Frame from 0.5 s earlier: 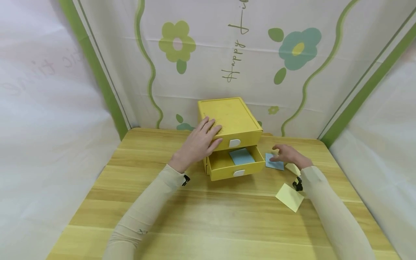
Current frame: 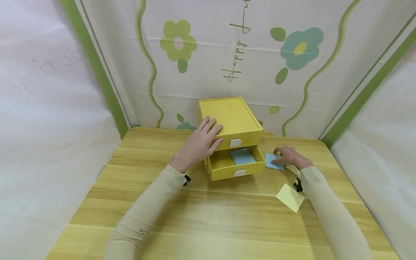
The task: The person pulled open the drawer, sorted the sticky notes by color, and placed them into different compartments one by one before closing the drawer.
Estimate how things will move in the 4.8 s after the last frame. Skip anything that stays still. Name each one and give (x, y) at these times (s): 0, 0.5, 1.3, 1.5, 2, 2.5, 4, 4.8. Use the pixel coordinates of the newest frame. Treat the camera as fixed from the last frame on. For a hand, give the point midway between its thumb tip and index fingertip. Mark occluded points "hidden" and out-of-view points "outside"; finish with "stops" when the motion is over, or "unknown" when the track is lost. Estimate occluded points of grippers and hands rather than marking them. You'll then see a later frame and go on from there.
blue sticky note: (275, 162) (275, 162) (276, 162) (276, 162) (273, 158) (276, 145) (255, 152) (235, 157)
right hand: (274, 158) (276, 160) (276, 158) (278, 156) (277, 151) (283, 141) (262, 147) (242, 150)

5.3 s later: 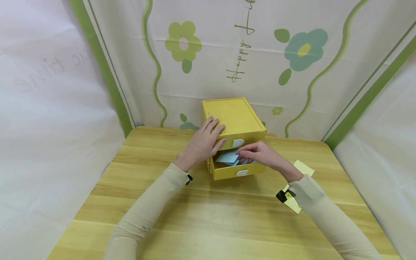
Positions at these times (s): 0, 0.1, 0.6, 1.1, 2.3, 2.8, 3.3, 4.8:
right hand: (239, 154) (237, 155) (229, 164) (231, 164) (242, 163) (245, 173) (247, 174) (240, 162)

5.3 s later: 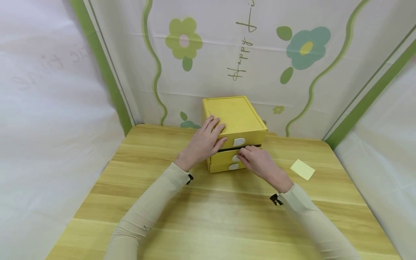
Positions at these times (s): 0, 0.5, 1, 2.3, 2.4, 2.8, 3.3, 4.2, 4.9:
right hand: (239, 158) (238, 155) (238, 155) (241, 159) (241, 161) (240, 168) (240, 167) (237, 167) (237, 167)

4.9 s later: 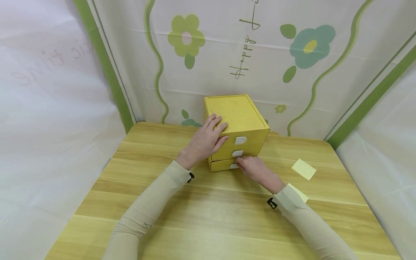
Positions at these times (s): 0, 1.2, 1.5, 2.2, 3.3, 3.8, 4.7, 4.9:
yellow drawer with white handle: (233, 165) (235, 169) (236, 172) (237, 176) (238, 181) stops
right hand: (238, 166) (239, 175) (241, 179) (243, 190) (251, 190) (270, 176) (291, 184) (293, 189)

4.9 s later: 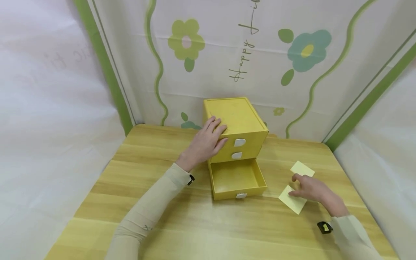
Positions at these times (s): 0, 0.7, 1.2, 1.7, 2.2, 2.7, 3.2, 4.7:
pale yellow sticky note: (292, 200) (292, 200) (292, 199) (283, 173) (261, 168) (229, 173) (222, 180) (223, 181)
right hand: (292, 190) (295, 197) (294, 194) (289, 171) (264, 168) (232, 173) (223, 179) (227, 177)

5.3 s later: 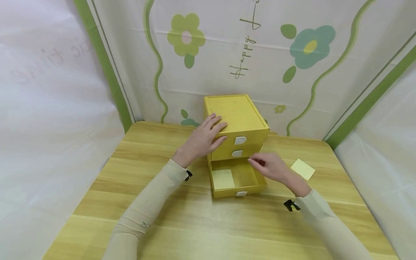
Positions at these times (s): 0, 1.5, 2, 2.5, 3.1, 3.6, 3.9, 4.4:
pale yellow sticky note: (303, 169) (301, 170) (301, 169) (301, 170) (302, 170) (301, 171) (300, 168) (298, 157)
right hand: (250, 164) (303, 162) (308, 166) (308, 169) (309, 169) (310, 168) (308, 164) (306, 155)

